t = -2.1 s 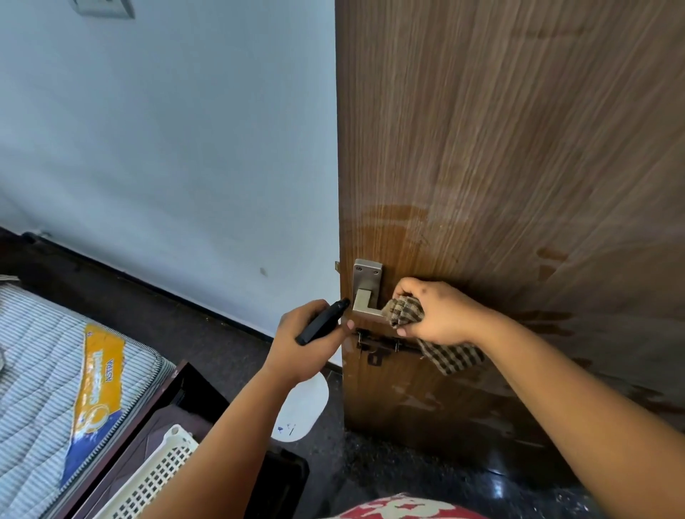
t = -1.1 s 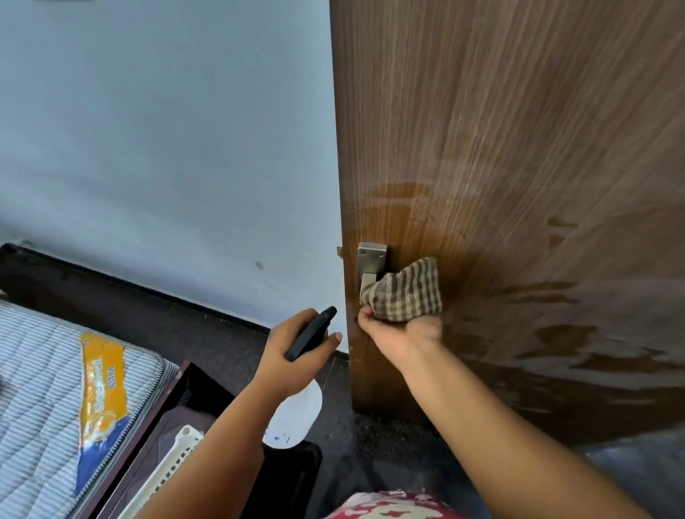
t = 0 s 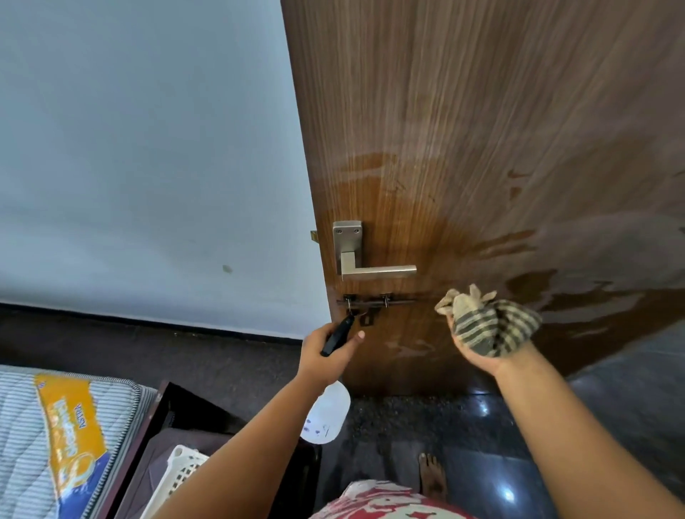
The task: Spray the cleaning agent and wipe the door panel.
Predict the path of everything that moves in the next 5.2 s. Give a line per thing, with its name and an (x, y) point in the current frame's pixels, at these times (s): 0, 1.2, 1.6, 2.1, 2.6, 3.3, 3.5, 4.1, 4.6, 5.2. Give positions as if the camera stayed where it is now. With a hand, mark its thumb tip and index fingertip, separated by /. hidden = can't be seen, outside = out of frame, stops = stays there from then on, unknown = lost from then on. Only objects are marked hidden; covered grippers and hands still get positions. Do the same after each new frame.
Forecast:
white spray bottle with black trigger: (329, 394) (345, 389) (347, 399) (354, 397) (346, 392) (361, 388) (363, 390) (365, 390) (361, 396) (365, 402)
brown checkered cloth: hidden (438, 329) (436, 326) (380, 319) (381, 363) (439, 370) (449, 357) (408, 303) (406, 301) (457, 373)
left hand: (363, 331)/(353, 336) (376, 343)/(356, 307) (377, 355)/(372, 325) (367, 350)/(371, 341) (366, 345)/(367, 341) (388, 324)/(379, 316) (391, 336)/(387, 328) (391, 343)/(374, 309) (387, 346)/(371, 307) (388, 348)/(367, 313)

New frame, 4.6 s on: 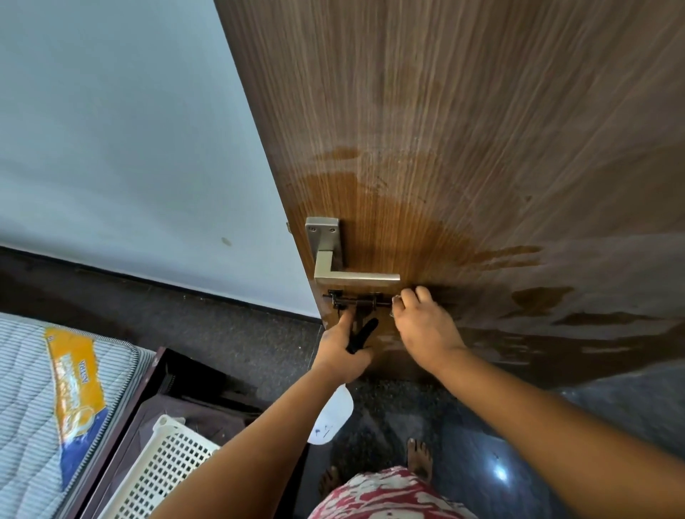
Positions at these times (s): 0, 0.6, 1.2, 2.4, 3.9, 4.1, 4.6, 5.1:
white spray bottle with black trigger: (335, 400) (338, 406) (319, 402) (301, 397) (277, 400) (256, 410) (255, 417) (296, 409)
brown checkered cloth: (396, 303) (446, 382) (388, 357) (406, 323) hidden (348, 306) (354, 304) (392, 336)
left hand: (369, 350)/(358, 305) (369, 352)/(353, 311) (346, 327)/(340, 328) (329, 330)/(324, 329) (286, 336)/(280, 345) (267, 341)/(262, 349) (277, 348)/(269, 354) (339, 357)/(335, 331)
right hand: (403, 315)/(396, 293) (434, 350)/(440, 341) (373, 320)/(379, 305) (363, 325)/(357, 316) (307, 287)/(306, 280) (322, 332)/(314, 312) (324, 327)/(327, 312) (386, 356)/(375, 339)

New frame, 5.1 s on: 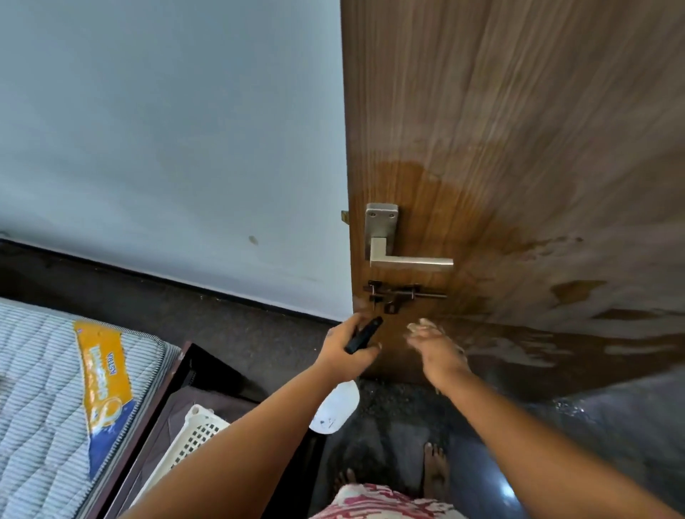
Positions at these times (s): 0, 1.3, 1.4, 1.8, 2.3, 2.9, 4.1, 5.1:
white spray bottle with black trigger: (339, 394) (348, 390) (350, 390) (345, 386) (344, 387) (317, 399) stops
brown checkered cloth: (426, 330) (416, 350) (423, 331) (426, 383) (438, 400) (364, 320) (354, 317) (360, 338)
left hand: (381, 345)/(375, 321) (390, 357)/(390, 310) (394, 358)/(394, 310) (384, 342)/(382, 319) (378, 336)/(372, 334) (342, 340)/(335, 344) (333, 332)/(328, 336) (338, 335)/(328, 342)
right hand: (421, 349)/(408, 333) (393, 315)/(389, 325) (402, 304)/(399, 309) (394, 358)/(400, 356) (418, 373)/(412, 381) (373, 311)/(370, 312) (359, 304)/(351, 305) (361, 327)/(372, 315)

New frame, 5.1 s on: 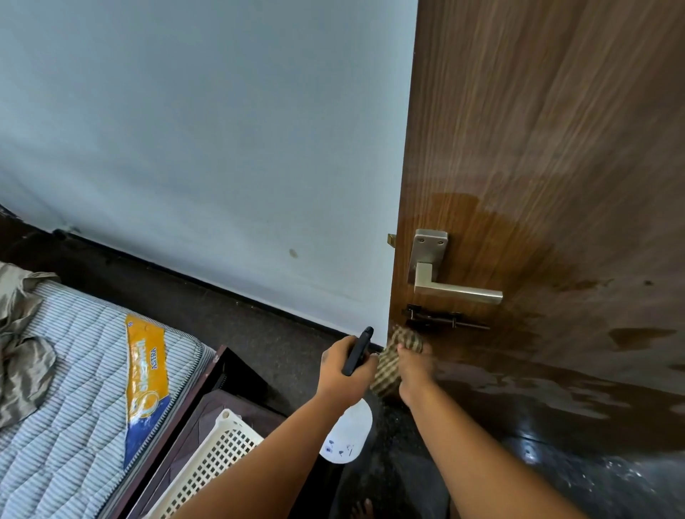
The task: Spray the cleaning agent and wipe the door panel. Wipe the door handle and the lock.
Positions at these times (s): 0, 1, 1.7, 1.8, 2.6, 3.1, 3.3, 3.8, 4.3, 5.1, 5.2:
white spray bottle with black trigger: (348, 417) (362, 332) (351, 347) (349, 353) (350, 493) outside outside outside hidden hidden hidden
brown checkered cloth: (394, 362) (557, 292) (468, 350) (468, 352) outside outside hidden hidden hidden hidden hidden
brown wooden door with metal handle: (546, 225) (546, 225) (648, 210) (654, 212) outside outside hidden hidden hidden hidden hidden
left hand: (374, 357)/(364, 362) (406, 250)/(393, 245) (392, 277)/(385, 279) (389, 281)/(383, 282) (385, 407)/(377, 392) outside outside unknown
right hand: (396, 351)/(407, 340) (451, 316)/(464, 287) (434, 296)/(440, 306) (435, 297)/(441, 307) (485, 503)/(493, 502) outside outside unknown

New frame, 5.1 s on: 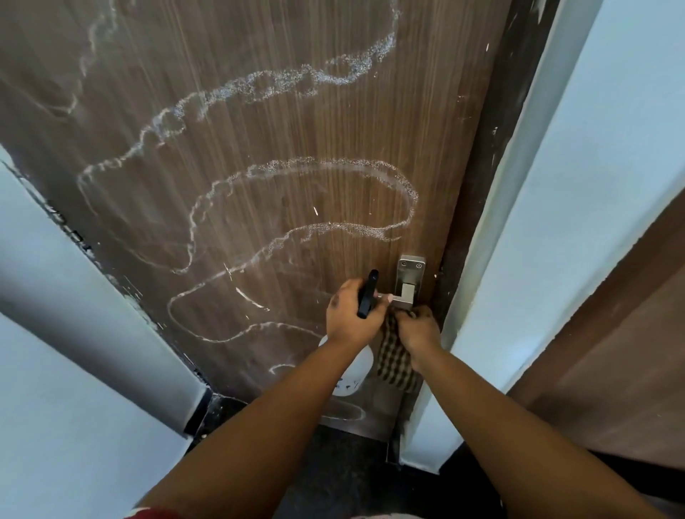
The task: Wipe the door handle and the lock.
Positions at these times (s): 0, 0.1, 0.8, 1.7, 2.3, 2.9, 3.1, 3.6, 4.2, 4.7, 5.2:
white spray bottle with black trigger: (353, 355) (352, 357) (294, 364) outside outside outside outside outside outside outside outside
brown checkered cloth: (396, 353) (397, 358) (349, 364) outside hidden hidden hidden hidden hidden hidden hidden
brown wooden door with metal handle: (284, 203) (284, 204) outside stops
left hand: (389, 295)/(373, 296) (389, 296)/(373, 297) (329, 291)/(317, 298) unknown
right hand: (397, 307)/(407, 307) (397, 310)/(407, 307) (372, 319)/(337, 349) unknown

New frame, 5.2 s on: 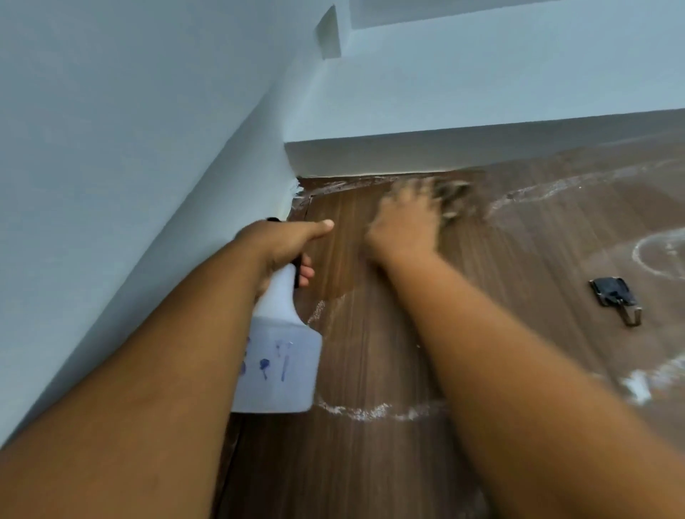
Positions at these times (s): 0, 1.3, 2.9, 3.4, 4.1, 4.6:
white spray bottle with black trigger: (278, 342) (333, 321) (442, 265) (402, 296) (428, 333) (444, 344)
brown checkered cloth: (444, 198) (536, 219) (521, 171) (613, 162) (628, 197) (500, 243)
left hand: (334, 223)/(317, 245) (420, 185)/(386, 221) (533, 125)/(496, 169) (472, 157)/(454, 208) (503, 180)/(485, 230) (523, 195)/(503, 238)
right hand: (381, 215)/(399, 185) (499, 243)/(501, 232) (472, 202)/(472, 201) (584, 164)/(592, 149) (604, 195)/(599, 171) (457, 272)/(443, 246)

